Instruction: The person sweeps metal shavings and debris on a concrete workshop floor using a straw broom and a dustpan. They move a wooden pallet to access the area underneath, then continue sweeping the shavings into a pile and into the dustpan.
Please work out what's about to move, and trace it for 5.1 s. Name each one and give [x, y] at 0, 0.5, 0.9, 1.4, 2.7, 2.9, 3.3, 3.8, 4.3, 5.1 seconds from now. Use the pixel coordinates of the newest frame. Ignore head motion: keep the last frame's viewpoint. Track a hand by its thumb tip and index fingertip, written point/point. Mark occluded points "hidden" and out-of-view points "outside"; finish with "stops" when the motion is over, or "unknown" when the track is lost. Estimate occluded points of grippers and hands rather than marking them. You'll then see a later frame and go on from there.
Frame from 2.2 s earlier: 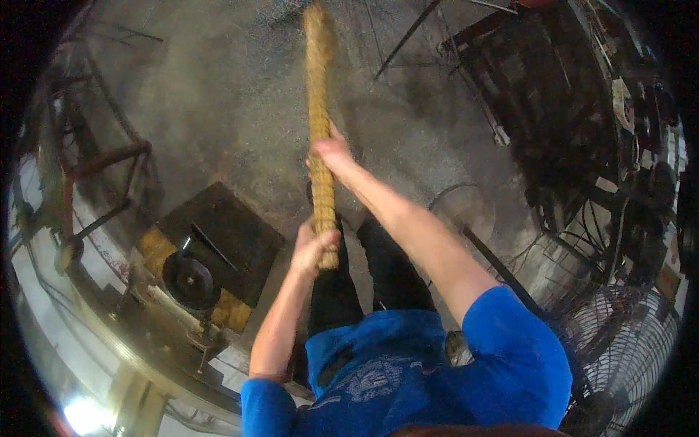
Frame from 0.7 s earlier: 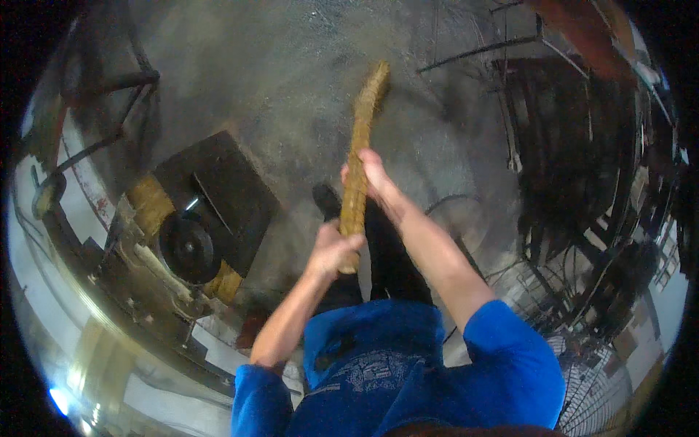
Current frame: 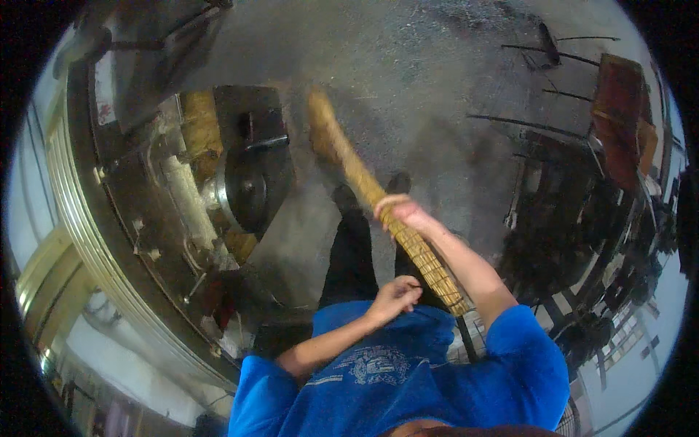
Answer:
straw broom: [371, 194] [412, 124] [369, 127] [367, 109] [459, 118] [475, 116] [398, 208] [503, 123] [439, 187] [462, 88]
left hand: [416, 291]/[416, 285] [381, 254]/[381, 251] [360, 249]/[361, 244] [342, 247]/[343, 244] [345, 240]/[346, 239] [363, 247]/[365, 243] [352, 257]/[353, 254] [402, 231]/[401, 228] [400, 227]/[400, 225] [397, 172]/[397, 170]
right hand: [388, 214]/[379, 207] [411, 131]/[410, 133] [368, 125]/[365, 129] [361, 112]/[360, 112] [461, 130]/[460, 121] [477, 135]/[476, 136] [407, 216]/[408, 218] [504, 143]/[503, 144] [443, 192]/[444, 191] [451, 99]/[451, 98]

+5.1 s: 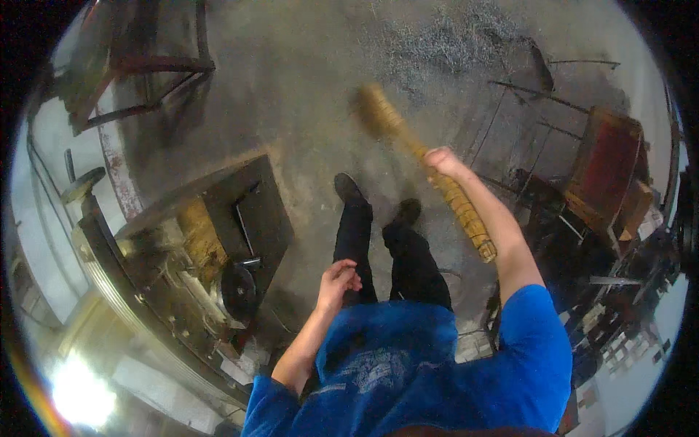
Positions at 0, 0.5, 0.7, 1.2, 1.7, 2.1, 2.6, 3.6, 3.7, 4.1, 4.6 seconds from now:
straw broom: [426, 162] [318, 147] [361, 90] [444, 29] outside outside outside outside outside outside outside
left hand: [352, 271]/[354, 266] [339, 234]/[344, 231] [343, 211]/[348, 209] [354, 100]/[358, 100] [252, 21]/[258, 23] outside outside outside outside outside unknown
right hand: [415, 176]/[415, 173] [315, 151]/[315, 155] [362, 88]/[361, 95] [451, 37]/[449, 39] outside outside outside outside outside outside outside

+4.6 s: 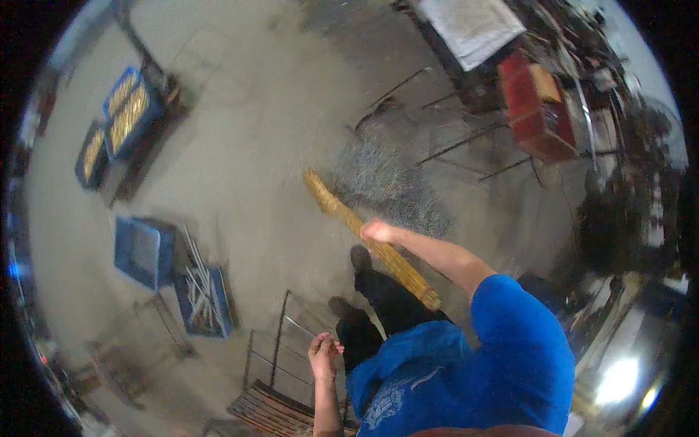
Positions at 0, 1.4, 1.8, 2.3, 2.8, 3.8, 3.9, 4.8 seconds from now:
straw broom: [360, 227] [466, 315] [466, 315] [442, 342] [454, 317] [446, 318] [446, 317] [478, 288]
black long-handled dustpan: [377, 122] [377, 122] [377, 122] [393, 128] [373, 117] [354, 127] [355, 128] [352, 154]
left hand: [324, 339]/[326, 336] [374, 238]/[370, 237] [403, 86]/[408, 73] [416, 96]/[413, 91] [383, 83]/[381, 82] [358, 110]/[357, 111] [360, 112]/[359, 112] [362, 129]/[361, 125]
right hand: [361, 236]/[364, 239] [466, 322]/[463, 317] [466, 328]/[461, 324] [442, 363]/[438, 355] [460, 338]/[452, 330] [452, 340]/[443, 332] [453, 338]/[444, 330] [487, 309]/[477, 308]

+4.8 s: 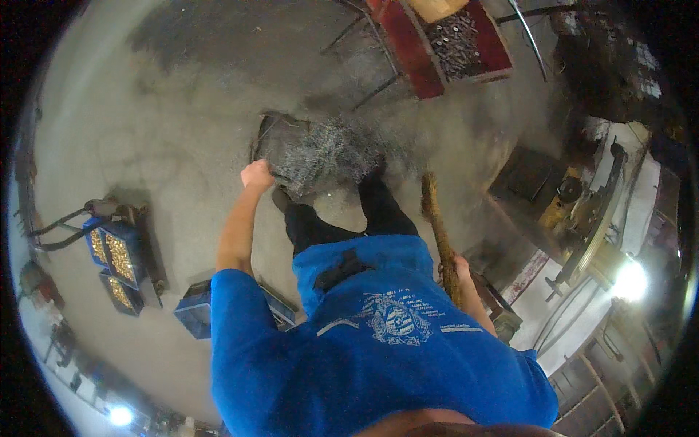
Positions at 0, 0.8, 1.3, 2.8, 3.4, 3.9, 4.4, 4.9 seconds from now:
straw broom: [440, 234] [368, 283] [391, 266] [365, 175] [390, 223] [404, 224] [390, 252] [369, 283]
black long-handled dustpan: [284, 151] [276, 148] [276, 143] [269, 142] [279, 144] [281, 148] [257, 162] [236, 194]
left hand: [268, 178]/[266, 171] [267, 178]/[266, 172] [272, 176]/[275, 171] [229, 187]/[229, 178] [254, 178]/[255, 163] [238, 179]/[231, 177] [189, 215]/[185, 212] [203, 216]/[197, 215]
right hand: [453, 251]/[445, 251] [370, 280]/[368, 270] [392, 268]/[389, 263] [385, 187]/[381, 185] [396, 253]/[403, 231] [406, 243]/[408, 232] [395, 265]/[394, 253] [377, 296]/[374, 286]

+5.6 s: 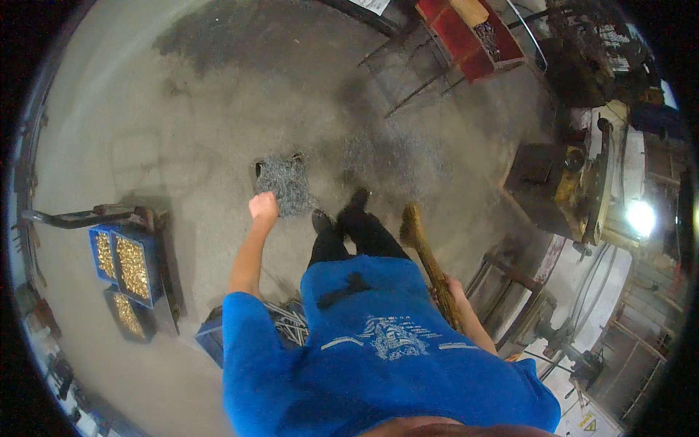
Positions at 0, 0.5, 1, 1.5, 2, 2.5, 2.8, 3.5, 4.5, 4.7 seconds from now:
straw broom: [429, 262] [446, 247] [477, 201] [429, 195] [426, 200] [353, 207] [402, 202] [416, 199] [433, 217] [436, 201]
black long-handled dustpan: [282, 184] [296, 182] [324, 167] [334, 157] [328, 158] [328, 155] [330, 153] [325, 154] [324, 152] [330, 151]
left hand: [271, 202]/[270, 203] [269, 203]/[259, 203] [255, 203]/[243, 210] [281, 177]/[268, 182] [305, 178]/[296, 178] [308, 177]/[300, 177] stops
right hand: [442, 278]/[435, 272] [457, 254]/[450, 249] [479, 212]/[477, 210] [421, 207]/[424, 200] [430, 214]/[427, 203] [352, 228]/[358, 215] [415, 222]/[408, 207] [429, 223]/[425, 205] [438, 237]/[439, 226] [430, 213]/[429, 213]

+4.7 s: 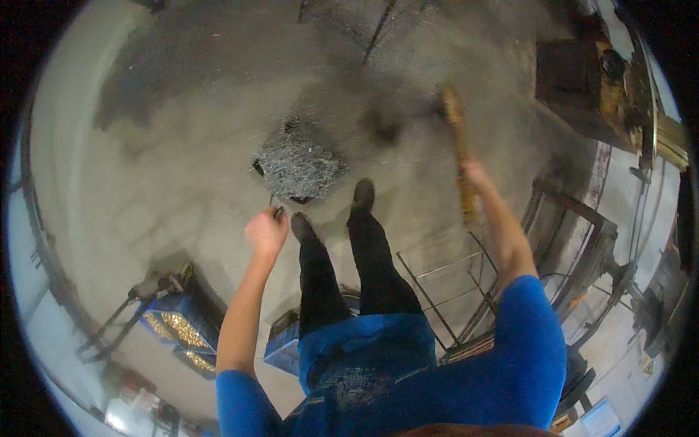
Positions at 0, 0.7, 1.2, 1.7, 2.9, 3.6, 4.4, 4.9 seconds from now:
straw broom: [461, 155] [421, 194] [413, 206] [405, 190] [353, 162] [445, 199] [456, 229] [388, 192]
black long-handled dustpan: [295, 163] [286, 172] [271, 189] [263, 194] [267, 199] [263, 181] [272, 170] [311, 206]
left hand: [284, 211]/[277, 214] [270, 217]/[263, 218] [214, 274]/[213, 281] [233, 246]/[228, 245] [213, 281]/[210, 293] [220, 261]/[217, 277] [226, 248]/[222, 245] [356, 256]/[356, 259]
right hand: [457, 173]/[456, 172] [442, 226]/[437, 200] [436, 238]/[431, 212] [421, 214]/[416, 189] [357, 158]/[354, 154] [446, 202]/[441, 206] [458, 232]/[449, 237] [408, 221]/[401, 225]

